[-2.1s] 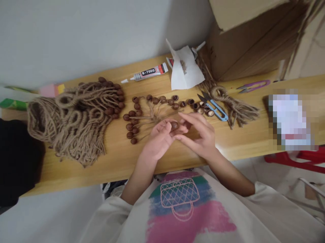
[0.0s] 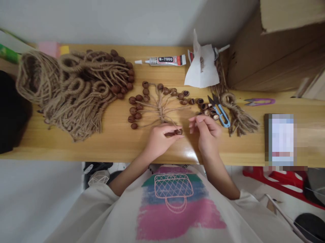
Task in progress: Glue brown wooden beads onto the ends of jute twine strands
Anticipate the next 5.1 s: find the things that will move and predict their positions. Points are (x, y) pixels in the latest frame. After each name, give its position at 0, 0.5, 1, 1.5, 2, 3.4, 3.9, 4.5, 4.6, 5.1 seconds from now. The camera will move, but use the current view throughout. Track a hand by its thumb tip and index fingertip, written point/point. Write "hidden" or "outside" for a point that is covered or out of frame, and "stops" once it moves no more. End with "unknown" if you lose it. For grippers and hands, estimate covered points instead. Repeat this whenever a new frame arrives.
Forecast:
round brown wooden bead: (179, 132) (179, 131) (181, 124) stops
left hand: (184, 136)/(184, 128) (185, 136)/(183, 128) (186, 128)/(180, 124) (181, 120)/(181, 120) (183, 126)/(179, 121) (183, 122)/(180, 120) (181, 119)/(178, 122) (182, 123)/(177, 121) (182, 123)/(177, 122) (183, 127)/(179, 120)
right hand: (198, 118)/(191, 122) (194, 118)/(188, 122) (181, 133)/(179, 121) (182, 128)/(182, 118) (181, 129)/(181, 119) (178, 129)/(178, 114) (180, 128)/(179, 116) (178, 129)/(177, 114) (177, 129)/(177, 115) (180, 126)/(178, 113)

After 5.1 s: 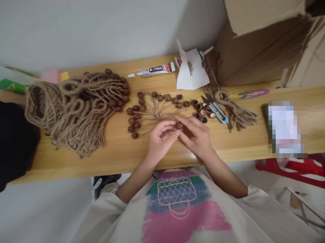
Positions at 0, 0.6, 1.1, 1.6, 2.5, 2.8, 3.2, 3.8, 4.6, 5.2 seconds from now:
left hand: (181, 131)/(176, 124) (180, 131)/(176, 126) (179, 132)/(177, 127) (179, 132)/(177, 125) (175, 132)/(176, 123) (174, 130)/(176, 123) (173, 130)/(178, 124) (174, 132)/(180, 126) (174, 132)/(180, 127) (170, 129)/(173, 128)
right hand: (177, 130)/(173, 118) (177, 131)/(171, 120) (176, 132)/(171, 121) (176, 131)/(173, 119) (176, 131)/(172, 120) (176, 131)/(172, 121) (175, 131)/(172, 123) (175, 132)/(172, 125) (175, 132)/(173, 127) (175, 135)/(174, 130)

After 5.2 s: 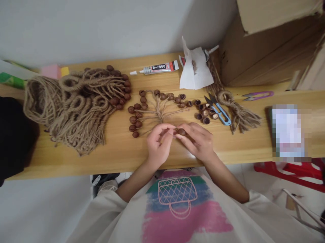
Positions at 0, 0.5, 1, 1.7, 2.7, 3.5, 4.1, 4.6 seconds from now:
round brown wooden bead: (181, 132) (180, 132) (179, 133) (171, 134) (174, 136) (166, 130) (167, 106) (164, 111)
left hand: (172, 129)/(175, 129) (171, 129)/(174, 129) (176, 128)/(173, 125) (175, 141)/(171, 131) (176, 140)/(177, 133) (172, 134)/(166, 127) (170, 102)/(158, 102) (157, 104)/(155, 104)
right hand: (177, 136)/(176, 130) (176, 135)/(174, 128) (176, 135)/(175, 130) (186, 130)/(181, 126) (184, 129)/(178, 128) (184, 131)/(179, 129) (168, 115)/(166, 101) (163, 118)/(162, 111)

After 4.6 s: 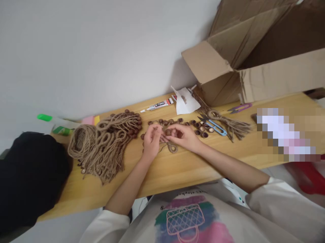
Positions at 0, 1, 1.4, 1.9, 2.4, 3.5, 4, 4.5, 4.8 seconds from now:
round brown wooden bead: (168, 132) (172, 135) (171, 136) (174, 135) (175, 136) (173, 135) (174, 135) (172, 137) (172, 140)
left hand: (162, 128)/(161, 129) (172, 137)/(171, 133) (173, 138)/(170, 134) (172, 138)/(172, 133) (169, 138)/(174, 134) (165, 138)/(171, 135) (167, 137)/(171, 135) (166, 136)/(170, 132) (178, 145)/(175, 129)
right hand: (168, 138)/(166, 133) (171, 139)/(167, 136) (170, 140)/(167, 138) (171, 140)/(166, 135) (169, 140)/(166, 137) (168, 142)/(166, 140) (169, 139)/(167, 137) (168, 140)/(166, 139) (167, 145)/(168, 146)

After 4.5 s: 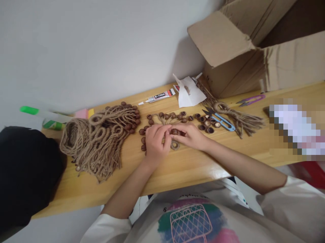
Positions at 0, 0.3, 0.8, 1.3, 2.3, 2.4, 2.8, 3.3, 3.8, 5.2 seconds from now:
round brown wooden bead: (175, 132) (175, 136) (172, 144) (171, 144) (173, 129) (174, 129) (171, 127) (171, 131) (172, 130) (175, 136)
left hand: (167, 131)/(172, 127) (182, 142)/(178, 123) (182, 142)/(175, 139) (183, 143)/(173, 143) (218, 173)/(213, 171) (227, 182)/(223, 171) (231, 176)/(231, 161) (241, 174)/(238, 169) (247, 173)/(244, 170) (250, 176)/(247, 171)
right hand: (170, 136)/(167, 134) (169, 142)/(169, 142) (167, 150)/(169, 149) (169, 149)/(168, 149) (169, 134)/(168, 129) (168, 134)/(167, 129) (166, 132)/(165, 131) (167, 135)/(164, 133) (166, 134)/(165, 132) (167, 140)/(171, 140)

